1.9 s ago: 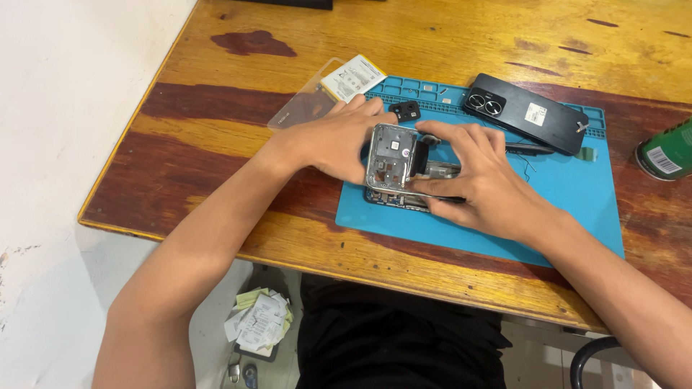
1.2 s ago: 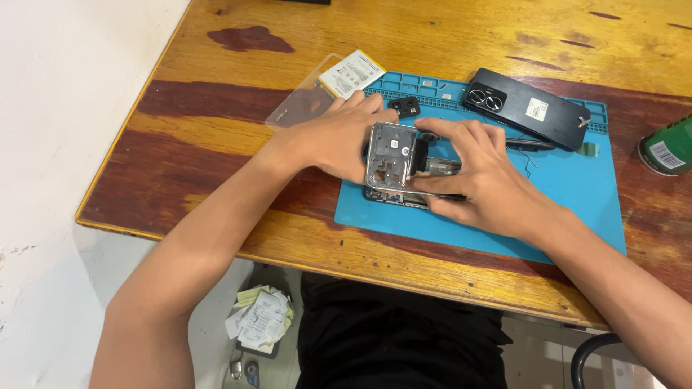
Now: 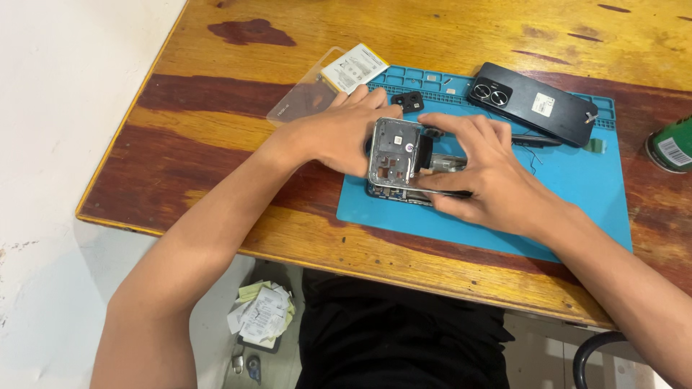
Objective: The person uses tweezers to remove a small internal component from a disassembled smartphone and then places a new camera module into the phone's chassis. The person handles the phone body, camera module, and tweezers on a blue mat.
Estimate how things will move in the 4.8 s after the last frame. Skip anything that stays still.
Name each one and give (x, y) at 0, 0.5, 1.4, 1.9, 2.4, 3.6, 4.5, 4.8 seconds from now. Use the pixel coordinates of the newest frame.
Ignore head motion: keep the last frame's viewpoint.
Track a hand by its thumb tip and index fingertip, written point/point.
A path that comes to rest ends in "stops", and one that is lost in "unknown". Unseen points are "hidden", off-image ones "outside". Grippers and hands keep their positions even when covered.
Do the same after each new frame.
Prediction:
left hand: (375, 176)/(390, 131) (378, 176)/(389, 130) (376, 178)/(391, 129) (376, 178)/(393, 126) (377, 181)/(391, 127) (376, 173)/(389, 131) (382, 153)/(395, 129) (391, 129)/(388, 134)
right hand: (432, 206)/(416, 186) (434, 206)/(417, 188) (431, 204)/(409, 188) (429, 203)/(410, 186) (429, 201)/(410, 186) (429, 206)/(409, 188) (430, 210)/(412, 189) (420, 214)/(411, 191)

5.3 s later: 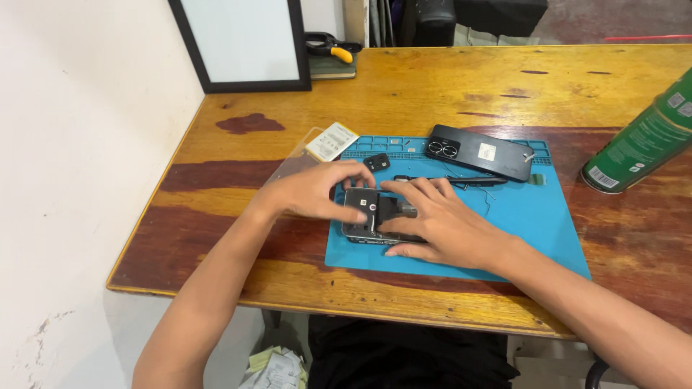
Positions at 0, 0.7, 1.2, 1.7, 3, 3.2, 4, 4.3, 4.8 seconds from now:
disassembled smartphone body with frame: (396, 214) (397, 226) (399, 226) (399, 227) (403, 213) (402, 206) (402, 201) (397, 192) (400, 155)
left hand: (360, 222)/(367, 193) (351, 254)/(367, 202) (352, 254)/(363, 205) (353, 257)/(364, 207) (366, 225)/(376, 187) (362, 216)/(369, 188) (365, 208)/(371, 181) (354, 199)/(357, 185) (351, 145)/(359, 135)
right hand: (391, 260)/(383, 232) (401, 260)/(377, 219) (420, 258)/(404, 194) (434, 262)/(429, 199) (438, 246)/(436, 192) (442, 226)/(435, 193) (442, 232)/(433, 180) (441, 217)/(431, 176) (460, 159)/(451, 155)

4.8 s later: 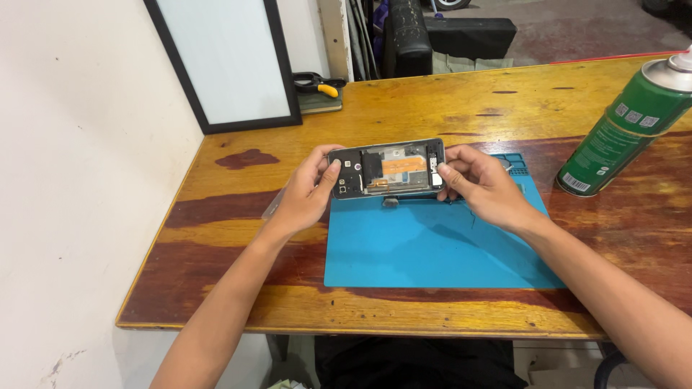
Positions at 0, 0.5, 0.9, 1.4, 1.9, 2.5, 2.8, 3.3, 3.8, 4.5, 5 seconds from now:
disassembled smartphone body with frame: (387, 170) (389, 197) (393, 243) (392, 249) stops
flat phone battery: (325, 168) (325, 168) (325, 168) (325, 168) (320, 161) (354, 184) (397, 207) (412, 183) (409, 189) (418, 195) (448, 160)
left hand: (339, 163)/(347, 154) (364, 229)/(359, 182) (362, 275)/(354, 220) (335, 186)/(307, 151) (322, 170)/(314, 166) (350, 178)/(353, 161) (374, 204)/(395, 196) (314, 180)/(332, 162) (370, 204)/(370, 191) (387, 227)/(386, 185) (391, 285)/(391, 227)
right hand: (441, 169)/(433, 166) (437, 206)/(424, 179) (436, 241)/(427, 223) (475, 149)/(479, 145) (458, 165)/(461, 158) (423, 213)/(420, 184) (415, 215)/(420, 209) (431, 188)/(431, 186) (427, 193)/(429, 192) (432, 207)/(426, 205) (464, 151)/(457, 167)

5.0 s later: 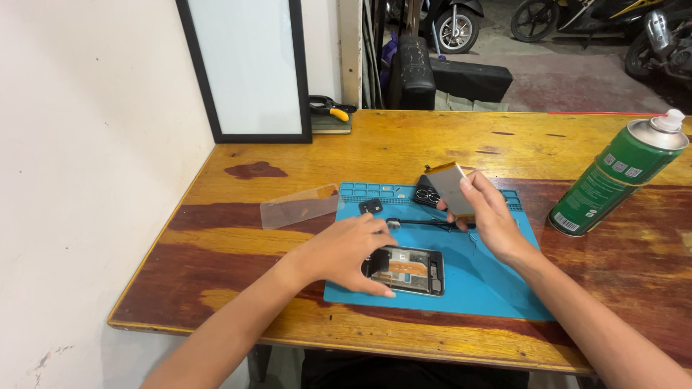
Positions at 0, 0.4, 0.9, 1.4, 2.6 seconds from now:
disassembled smartphone body with frame: (394, 269) (392, 269) (392, 268) (390, 258) (387, 227)
flat phone battery: (452, 188) (443, 193) (431, 203) (437, 211) (444, 203)
left hand: (389, 302)/(392, 247) (389, 299)/(388, 244) (388, 297)/(386, 244) (388, 286)/(379, 234) (383, 263)/(384, 211)
right hand: (466, 181)/(458, 195) (456, 190)/(446, 197) (433, 207)/(433, 189) (428, 226)/(426, 222) (432, 219)/(415, 205)

